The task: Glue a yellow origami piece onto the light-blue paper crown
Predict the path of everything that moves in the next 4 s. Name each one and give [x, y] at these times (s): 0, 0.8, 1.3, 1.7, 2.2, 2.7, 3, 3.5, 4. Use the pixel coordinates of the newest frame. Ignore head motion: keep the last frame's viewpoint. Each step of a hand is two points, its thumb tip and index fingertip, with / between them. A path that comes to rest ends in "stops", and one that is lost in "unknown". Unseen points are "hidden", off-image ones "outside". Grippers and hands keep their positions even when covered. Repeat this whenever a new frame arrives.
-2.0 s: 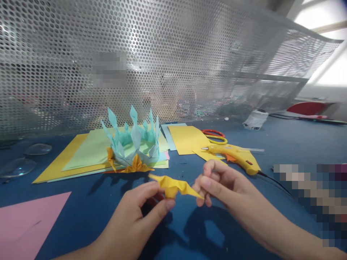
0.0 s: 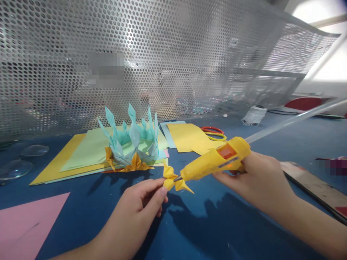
left hand: [169, 187]/[172, 198] [168, 183]/[172, 193] [168, 184]/[172, 186] [168, 184]/[172, 186] [168, 184]/[172, 186] [167, 185]/[172, 191] [169, 184]/[172, 187] [167, 184]/[170, 194] [168, 186]/[171, 198]
right hand: [224, 163]/[241, 176] [220, 162]/[232, 169] [220, 163]/[232, 172] [223, 162]/[232, 177] [220, 160]/[224, 174] [223, 159]/[221, 165] [227, 157]/[227, 166] [224, 153]/[228, 164] [222, 155]/[224, 157]

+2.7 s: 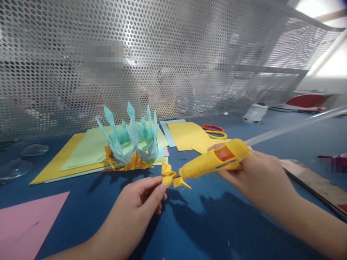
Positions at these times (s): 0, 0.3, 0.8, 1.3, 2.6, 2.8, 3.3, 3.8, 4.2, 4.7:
yellow hot glue gun: [218, 160] [221, 158] [222, 155] [221, 155] [223, 155] [224, 154] [224, 154] [225, 154] [224, 158] [229, 165]
right hand: [224, 157]/[222, 163] [227, 155]/[228, 164] [224, 152]/[229, 163] [223, 153]/[225, 156] [226, 152]/[223, 153] [228, 153]/[229, 162] [230, 153]/[232, 162] [227, 151]/[228, 157] [224, 152]/[223, 148] [222, 167]/[223, 154]

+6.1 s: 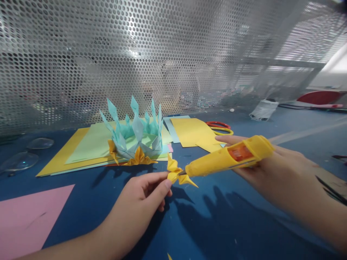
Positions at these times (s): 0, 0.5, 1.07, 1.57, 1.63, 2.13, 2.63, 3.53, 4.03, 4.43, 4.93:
yellow origami piece: [177, 175] [177, 174] [178, 174] [178, 174] [178, 174] [179, 172] [180, 174] [189, 188] [209, 199] [212, 192] [221, 171]
yellow hot glue gun: [233, 157] [237, 155] [240, 156] [245, 153] [245, 152] [246, 148] [242, 146] [222, 145] [230, 147] stops
left hand: [173, 178]/[179, 180] [175, 178]/[179, 180] [175, 178]/[179, 178] [174, 178]/[179, 181] [174, 178]/[179, 181] [174, 178]/[175, 179] [171, 178]/[174, 177] [177, 193]/[186, 187] [188, 194]/[190, 202] [208, 174]/[194, 179] [162, 132]/[156, 135]
right hand: [233, 153]/[219, 144] [234, 149]/[223, 141] [237, 152]/[227, 141] unknown

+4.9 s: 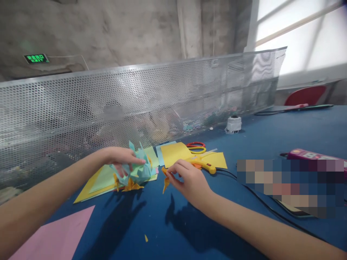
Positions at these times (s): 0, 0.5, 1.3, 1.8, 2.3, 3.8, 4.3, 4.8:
yellow origami piece: [166, 178] [166, 179] [163, 185] [162, 186] [163, 187] [142, 207] [145, 202] [149, 202]
light-blue paper crown: [133, 172] [136, 177] [140, 187] [140, 189] [140, 190] hidden [128, 199] [133, 194]
right hand: [165, 174]/[164, 167] [165, 176]/[164, 170] [161, 182]/[160, 177] [161, 182]/[160, 177] [161, 183]/[159, 177] [158, 215]/[139, 209] [154, 203]/[158, 194] [144, 200]/[147, 204]

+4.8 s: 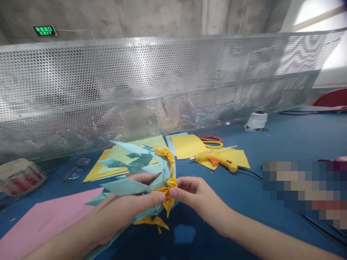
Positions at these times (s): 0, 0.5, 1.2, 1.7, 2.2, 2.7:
light-blue paper crown: [145, 182] [147, 183] [147, 183] [147, 183] [147, 182] [153, 179]
left hand: [166, 192]/[162, 176] [165, 195]/[160, 178] [168, 193]/[168, 190] [164, 201]/[168, 184] [164, 200]/[168, 190] [165, 205]/[168, 203]
right hand: [166, 193]/[165, 197] [167, 198]/[170, 198] [165, 200]/[162, 195] [166, 200]/[163, 193] [167, 204]/[166, 197] [168, 203]/[171, 198]

